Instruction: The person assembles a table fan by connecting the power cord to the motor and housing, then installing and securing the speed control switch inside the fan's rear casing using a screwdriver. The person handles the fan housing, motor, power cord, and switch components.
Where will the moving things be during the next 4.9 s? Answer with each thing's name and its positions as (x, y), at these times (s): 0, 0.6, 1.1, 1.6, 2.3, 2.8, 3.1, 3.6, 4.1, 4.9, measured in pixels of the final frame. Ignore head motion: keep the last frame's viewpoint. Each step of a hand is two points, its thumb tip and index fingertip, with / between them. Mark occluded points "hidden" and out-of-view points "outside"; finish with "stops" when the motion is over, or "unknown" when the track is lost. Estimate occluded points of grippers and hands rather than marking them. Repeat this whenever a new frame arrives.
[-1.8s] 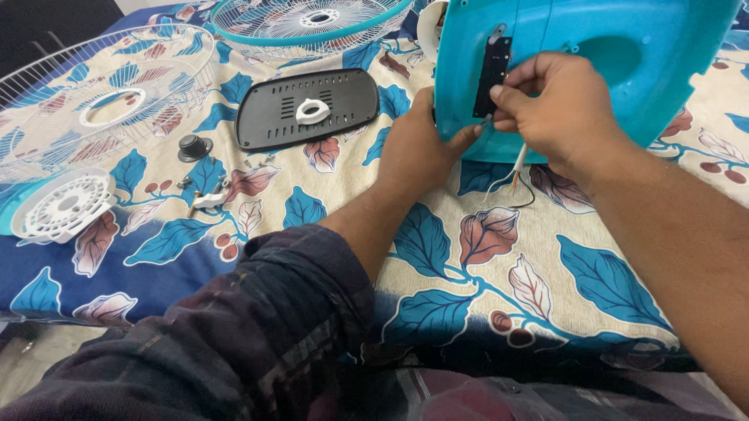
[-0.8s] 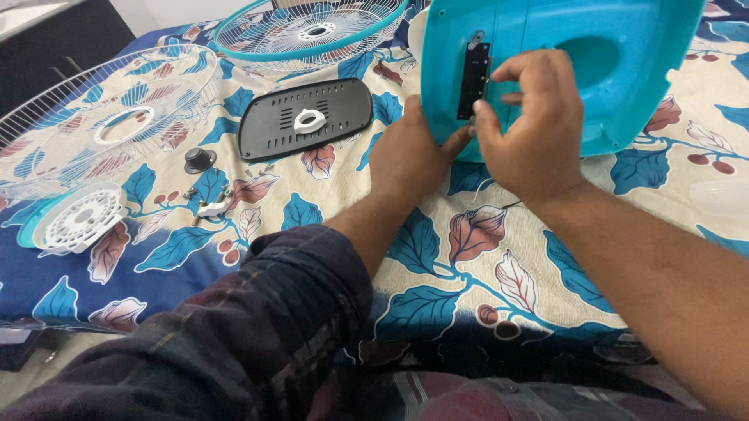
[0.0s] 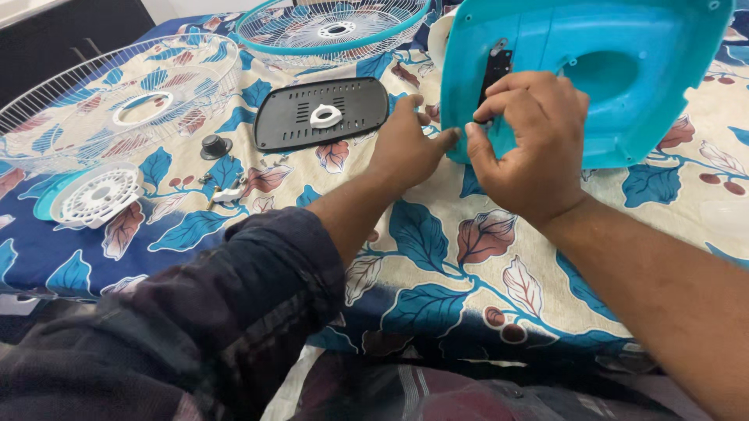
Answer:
left hand: (460, 136)/(416, 94) (235, 159)/(229, 156) (183, 179)/(186, 174) (195, 184)/(182, 177) (175, 191)/(193, 178) (180, 179)/(186, 170) (185, 172)/(193, 166) (255, 169)/(243, 165) (240, 146)/(234, 148) (250, 156)/(251, 154)
right hand: (471, 128)/(485, 123) (305, 184)/(312, 172) (286, 148)/(283, 141) (273, 166)/(267, 153) (282, 156)/(273, 145) (283, 158)/(279, 153) (308, 134)/(294, 130) (305, 127)/(296, 124) (307, 127)/(299, 127) (294, 210)/(289, 167)

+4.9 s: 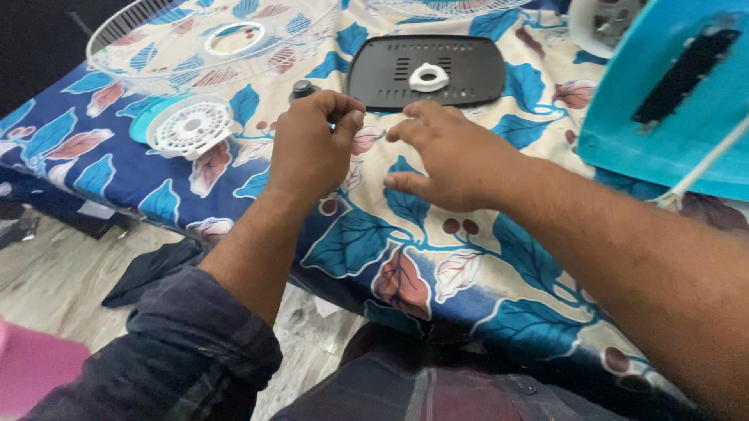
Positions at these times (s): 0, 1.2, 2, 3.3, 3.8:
left hand: (357, 117)/(356, 115) (595, 150)/(598, 143) (639, 160)/(637, 150) (650, 152)/(648, 142) (664, 152)/(645, 138)
right hand: (393, 185)/(394, 135) outside outside outside (748, 163)/outside

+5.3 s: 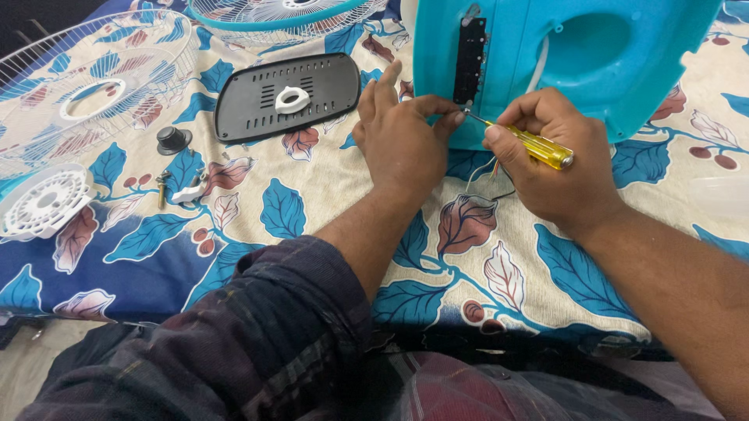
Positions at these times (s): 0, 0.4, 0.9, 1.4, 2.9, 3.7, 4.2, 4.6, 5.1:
yellow-handled screwdriver: (529, 141) (514, 149) (496, 154) (476, 161) (464, 181) (464, 168) (466, 163) (461, 165) (470, 172)
left hand: (459, 122)/(453, 112) (461, 121)/(456, 108) (449, 110)/(431, 102) (505, 194)/(479, 166) (469, 233)/(457, 193) (454, 189)/(465, 205) (463, 177)/(444, 180) (475, 197)/(431, 171) (471, 193)/(441, 173)
right hand: (490, 134)/(507, 127) (476, 145)/(498, 129) (460, 160)/(484, 127) (469, 181)/(482, 126) (466, 161)/(437, 179) (477, 162)/(454, 180) (463, 154)/(452, 173) (474, 138)/(464, 169) (469, 158)/(434, 177)

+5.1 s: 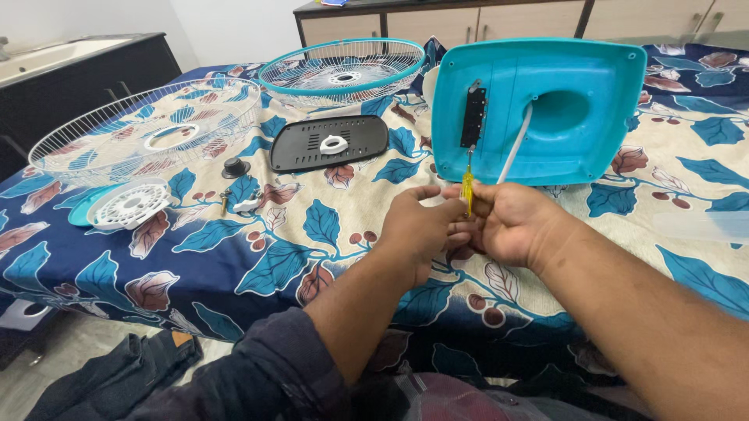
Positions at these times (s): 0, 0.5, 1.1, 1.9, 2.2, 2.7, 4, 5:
left hand: (467, 196)/(446, 189) (478, 205)/(439, 187) (473, 200)/(442, 185) (461, 199)/(430, 177) (457, 178)/(421, 170) (441, 153)/(432, 132) (441, 157)/(439, 143) (440, 159)/(440, 144)
right hand: (466, 179)/(441, 192) (472, 179)/(453, 190) (472, 184)/(451, 197) (463, 181)/(446, 194) (464, 172)/(460, 186) (461, 174)/(453, 186) (458, 179)/(451, 187) (462, 161)/(460, 173)

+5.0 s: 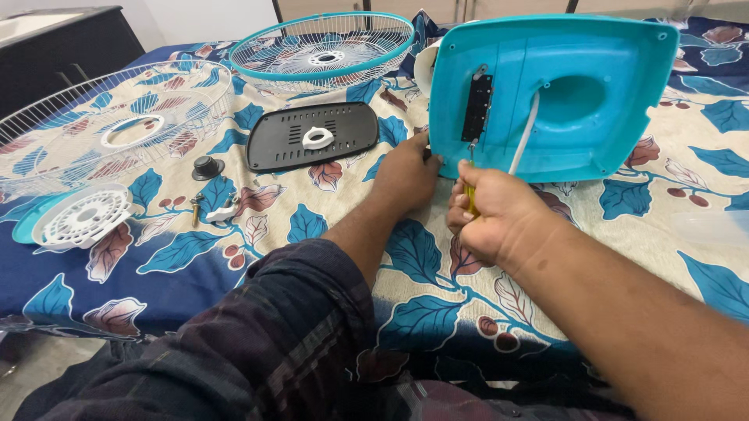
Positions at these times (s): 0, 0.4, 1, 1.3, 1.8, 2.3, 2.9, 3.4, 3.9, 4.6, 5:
yellow-handled screwdriver: (470, 191) (464, 193) (583, 128) (557, 153) (580, 135) (575, 136) (524, 205) (513, 227) stops
white power cord with stripped wires: (523, 140) (523, 140) (523, 140) (525, 140) (542, 135) (548, 138) (532, 145) (521, 156) (550, 136) (557, 134) (553, 114)
left hand: (440, 160)/(440, 142) (439, 161)/(439, 138) (434, 139)/(412, 151) (462, 144)/(437, 163) (502, 180)/(489, 173) (484, 182)/(485, 148) (469, 162)/(466, 155) (470, 166)/(466, 161) (475, 170)/(469, 164) (477, 164)/(472, 164) (469, 155)/(451, 125)
right hand: (466, 162)/(464, 176) (470, 165)/(454, 177) (534, 137)/(552, 155) (512, 163)/(520, 178) (528, 154)/(526, 159) (528, 152)/(525, 158) (485, 210)/(512, 212) (499, 181)/(508, 155) (490, 177)/(490, 168) (487, 173)/(491, 160) (492, 149)/(497, 149)

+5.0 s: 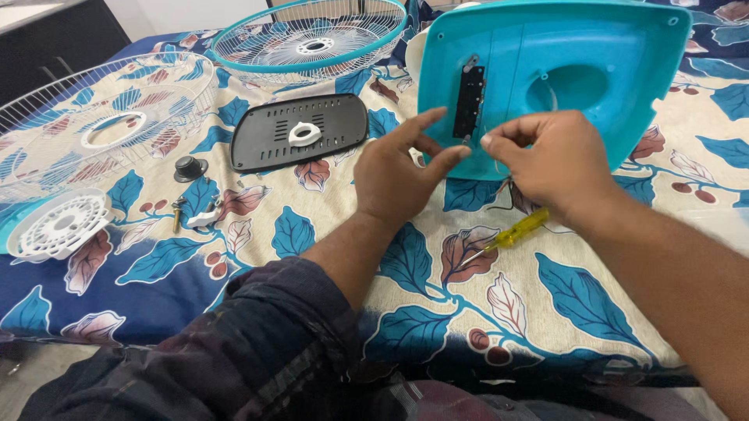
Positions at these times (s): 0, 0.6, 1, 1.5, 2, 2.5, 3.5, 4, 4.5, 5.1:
white power cord with stripped wires: (552, 103) (501, 163) (501, 163) (498, 157) (489, 162) (482, 169) (497, 157) stops
left hand: (459, 152)/(440, 119) (417, 129)/(407, 124) (417, 130)/(409, 128) (417, 131)/(411, 129) (418, 131)/(414, 129) (419, 131)/(415, 129) (421, 132)/(416, 129) (420, 131)/(416, 129) (421, 129)/(406, 126) (449, 198)/(445, 168)
right hand: (485, 144)/(491, 143) (480, 133)/(483, 138) (481, 130)/(485, 139) (477, 127)/(482, 117) (470, 129)/(477, 117) (472, 124)/(482, 124) (485, 126)/(478, 121) (480, 116)/(476, 125) (509, 116)/(506, 109) (506, 146)/(508, 135)

